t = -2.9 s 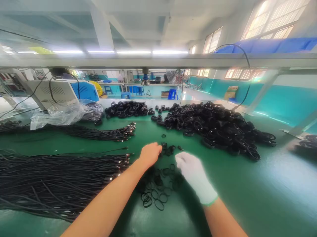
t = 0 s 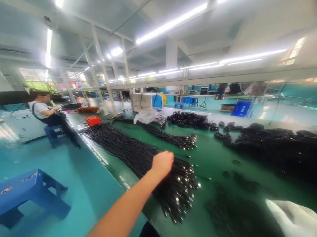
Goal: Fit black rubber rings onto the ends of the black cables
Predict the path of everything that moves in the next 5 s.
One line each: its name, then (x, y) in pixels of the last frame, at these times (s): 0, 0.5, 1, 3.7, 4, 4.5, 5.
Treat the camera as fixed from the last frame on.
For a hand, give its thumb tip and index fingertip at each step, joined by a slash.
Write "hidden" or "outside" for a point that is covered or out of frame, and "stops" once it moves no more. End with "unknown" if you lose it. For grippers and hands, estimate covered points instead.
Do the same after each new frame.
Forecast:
black cable: hidden hidden hidden (242, 212) (232, 231) (235, 211) (222, 233)
left hand: (174, 161)/(173, 162) (147, 151)/(147, 148) (143, 143)/(144, 145) (204, 192)/(205, 202) (225, 215)/(215, 207) (198, 200)/(197, 207) (216, 213)/(210, 205)

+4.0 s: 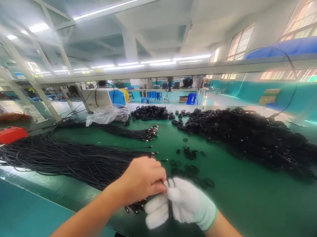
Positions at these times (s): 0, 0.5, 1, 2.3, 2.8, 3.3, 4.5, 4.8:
black cable: (170, 201) (176, 182) (165, 206) (161, 203) (172, 181) (161, 196) (158, 211) (160, 221)
left hand: (168, 190)/(161, 187) (152, 186)/(153, 192) (163, 191)/(159, 187) (152, 181)/(153, 189) (157, 196)/(157, 205) (158, 188)/(154, 186) (154, 206)/(155, 205) (152, 211)/(162, 206)
right hand: (168, 191)/(160, 196) (179, 167)/(168, 164) (163, 199)/(153, 199) (161, 188)/(150, 183) (174, 165)/(168, 159) unknown

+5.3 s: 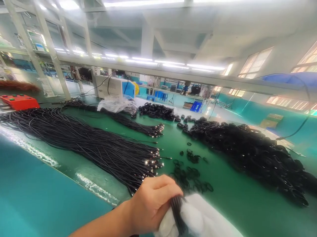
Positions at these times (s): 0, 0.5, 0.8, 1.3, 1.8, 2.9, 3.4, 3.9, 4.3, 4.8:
black cable: (178, 212) (178, 197) (179, 183) (178, 185) (183, 181) (208, 170) (206, 170) (199, 173) (192, 171) (194, 175)
black rubber ring: hidden hidden hidden hidden hidden hidden hidden hidden (180, 172) (180, 182)
left hand: (172, 196)/(185, 198) (171, 182)/(185, 188) (171, 173)/(177, 169) (174, 175)/(173, 174) (174, 187)/(176, 183) (174, 163)/(176, 165) (170, 164)/(172, 166) (165, 171)/(167, 172) (182, 175)/(180, 176) (175, 188)/(175, 187)
right hand: (182, 220)/(168, 213) (176, 219)/(167, 181) (178, 189)/(165, 176) (171, 187)/(166, 184) (180, 177)/(174, 177) (210, 163)/(200, 160) (205, 163)/(198, 161) (199, 167)/(191, 163) (182, 170)/(184, 166) (192, 182)/(185, 174)

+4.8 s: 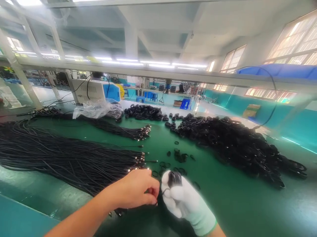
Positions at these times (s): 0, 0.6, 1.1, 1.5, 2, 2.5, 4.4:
black cable: (174, 181) (163, 185) (173, 189) (174, 186) (167, 185) (162, 181) (237, 179)
black rubber ring: (160, 192) (163, 198) (164, 198) (166, 181) hidden hidden hidden
left hand: (155, 199)/(155, 199) (161, 205)/(167, 179) (155, 190)/(157, 201) (164, 171)/(167, 167) (165, 180)/(172, 170) (162, 183)/(160, 185) unknown
right hand: (172, 190)/(166, 181) (154, 198)/(155, 172) (164, 206)/(163, 184) (172, 198)/(164, 175) (172, 169)/(158, 180) (160, 190)/(157, 176) (171, 198)/(140, 199)

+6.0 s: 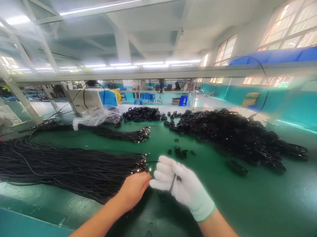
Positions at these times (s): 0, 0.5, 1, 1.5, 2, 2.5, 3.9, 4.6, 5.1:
black cable: (172, 182) (162, 203) (161, 192) (165, 187) (151, 206) (162, 186) (151, 201) outside (146, 234)
left hand: (154, 182)/(155, 189) (155, 177)/(155, 180) (155, 199)/(151, 202) (141, 183)/(143, 188) (147, 198)/(145, 198) (135, 196)/(140, 199) (145, 200)/(149, 195) (143, 227)/(158, 216) (139, 214)/(156, 216)
right hand: (175, 164)/(171, 168) (160, 199)/(152, 198) (156, 186)/(151, 185) (167, 173)/(157, 167) (148, 207)/(142, 201) (164, 172)/(157, 164) (146, 212)/(135, 226) outside (169, 227)/(157, 195)

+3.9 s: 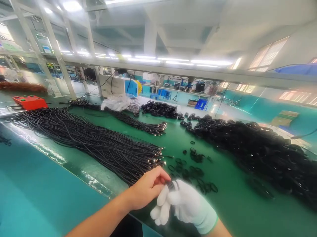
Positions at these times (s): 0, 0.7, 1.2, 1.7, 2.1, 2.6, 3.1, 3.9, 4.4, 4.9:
black cable: (172, 188) (177, 219) (177, 212) (179, 190) (177, 189) (176, 189) (201, 172) (204, 185) (187, 176) (179, 179)
black rubber ring: hidden hidden hidden hidden hidden hidden hidden (186, 187) (179, 181) (182, 193)
left hand: (165, 186)/(169, 183) (170, 207)/(186, 202) (171, 194)/(187, 201) (170, 177)/(179, 171) (172, 178)/(173, 175) (171, 177)/(172, 180) (167, 178)/(170, 179) (179, 175)/(178, 181) (176, 185)/(183, 169) (181, 198)/(183, 178)
right hand: (171, 196)/(160, 204) outside (208, 213)/(189, 184) (174, 196)/(163, 180) (174, 187)/(165, 185) (170, 192)/(163, 189) (199, 165)/(191, 163) (203, 198)/(190, 182) (181, 183)/(177, 165) (173, 186)/(179, 161)

